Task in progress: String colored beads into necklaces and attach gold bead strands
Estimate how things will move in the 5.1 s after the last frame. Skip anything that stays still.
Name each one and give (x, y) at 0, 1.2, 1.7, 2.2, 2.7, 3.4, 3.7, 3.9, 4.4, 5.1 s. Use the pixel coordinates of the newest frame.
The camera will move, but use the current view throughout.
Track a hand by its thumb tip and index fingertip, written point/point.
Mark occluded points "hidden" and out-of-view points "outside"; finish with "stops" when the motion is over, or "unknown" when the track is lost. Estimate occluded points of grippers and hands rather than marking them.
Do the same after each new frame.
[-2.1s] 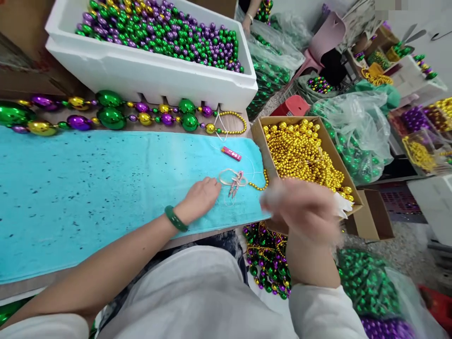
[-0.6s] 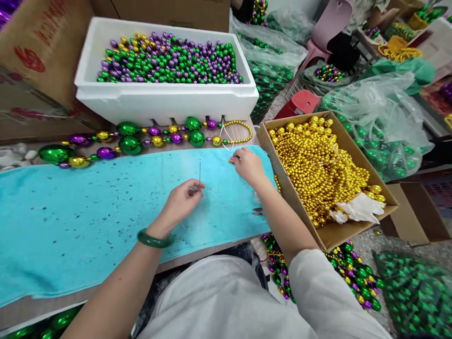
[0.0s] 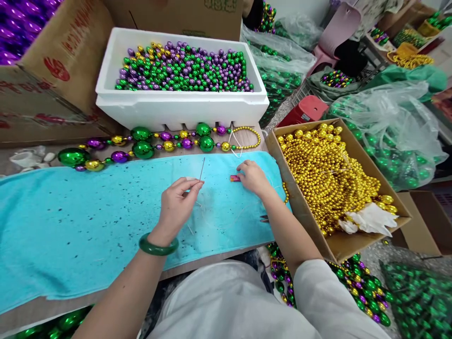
long beading needle: (202, 170) (218, 183) (220, 184) (219, 185) (220, 187) (212, 184) (215, 186) (216, 188) (205, 197) (205, 197)
thin white thread: hidden (234, 180) (229, 182) (229, 182) (229, 183) (274, 145) (289, 146) (271, 161) (246, 164) (246, 164)
left hand: (201, 184)/(204, 184) (219, 197)/(220, 187) (219, 198)/(220, 188) (219, 198)/(219, 188) (217, 199)/(220, 189) (202, 192)/(207, 184) (204, 191)/(209, 185) (208, 192)/(213, 188) (224, 224)/(223, 220) (268, 210)/(272, 198)
right hand: (240, 172)/(236, 171) (225, 178)/(225, 183) (224, 182)/(226, 185) (223, 183)/(225, 186) (223, 179)/(223, 181) (347, 104)/(353, 111) (413, 96)/(417, 101) (312, 128)/(316, 130) (275, 205)/(274, 206) (335, 230)/(329, 226)

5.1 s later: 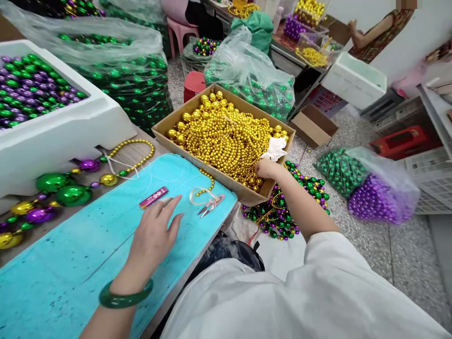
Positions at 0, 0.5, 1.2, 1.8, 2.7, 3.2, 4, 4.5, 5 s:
handful of large gold beads: hidden hidden hidden hidden hidden (102, 164) outside outside outside
handful of large gold beads: hidden hidden hidden hidden hidden (141, 101) outside outside outside
left hand: (181, 212)/(182, 197) (179, 205)/(181, 196) (185, 141)/(183, 135) (187, 141)/(190, 137) (191, 144)/(194, 140) (115, 165)/(102, 155) outside outside outside
right hand: (258, 175)/(256, 175) (250, 181)/(253, 172) (255, 170)/(258, 178) (231, 128)/(232, 132) (200, 117)/(197, 111) (146, 113)/(142, 102) outside outside outside

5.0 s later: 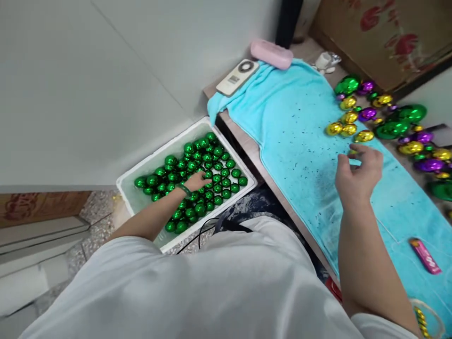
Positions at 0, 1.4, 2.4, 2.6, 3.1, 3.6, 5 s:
large green bead: hidden (280, 121) (339, 110) stops
large green bead: hidden (261, 130) (309, 114) stops
left hand: (212, 178)/(207, 173) (277, 132)/(284, 114) (220, 163)/(211, 151) (226, 158)/(217, 145) (218, 150)/(208, 142) (214, 135)/(211, 136) (347, 135)/(339, 121)
right hand: (341, 157)/(345, 146) (317, 165)/(317, 158) (317, 168)/(319, 160) (318, 168)/(320, 160) (318, 168)/(320, 159) (318, 168)/(320, 161) (314, 160)/(333, 143)

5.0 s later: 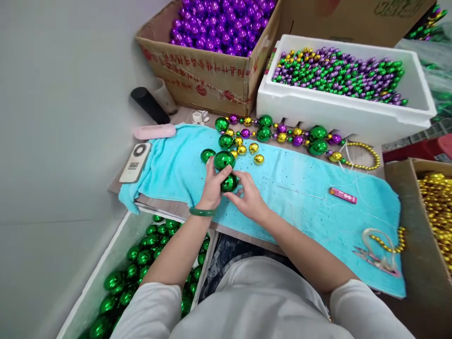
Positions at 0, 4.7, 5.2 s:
large green bead: (224, 161) (212, 167) (212, 167)
large green bead: (228, 182) (238, 166) (238, 166)
left hand: (229, 166)/(222, 156) (242, 61)/(251, 59) (249, 60)/(248, 58)

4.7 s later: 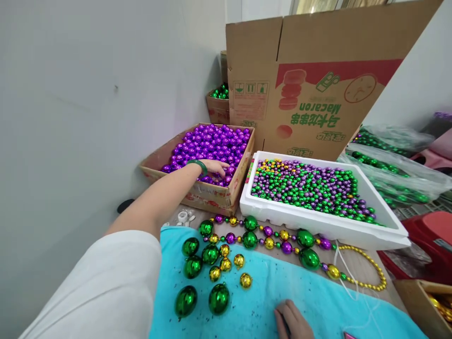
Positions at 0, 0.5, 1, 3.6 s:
handful of purple beads: hidden (218, 177) hidden (254, 278)

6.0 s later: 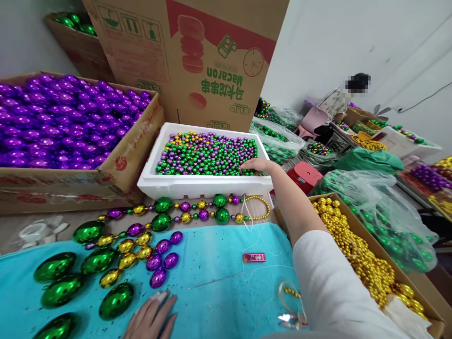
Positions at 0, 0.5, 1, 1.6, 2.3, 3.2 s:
handful of small green beads: hidden (250, 170) (254, 161) (200, 254) (196, 245) (204, 247)
right hand: (240, 167)/(240, 172) (243, 174)/(240, 172) (244, 158)/(242, 156) (193, 243)/(191, 241) (191, 251)/(185, 239) (204, 228)/(200, 235)

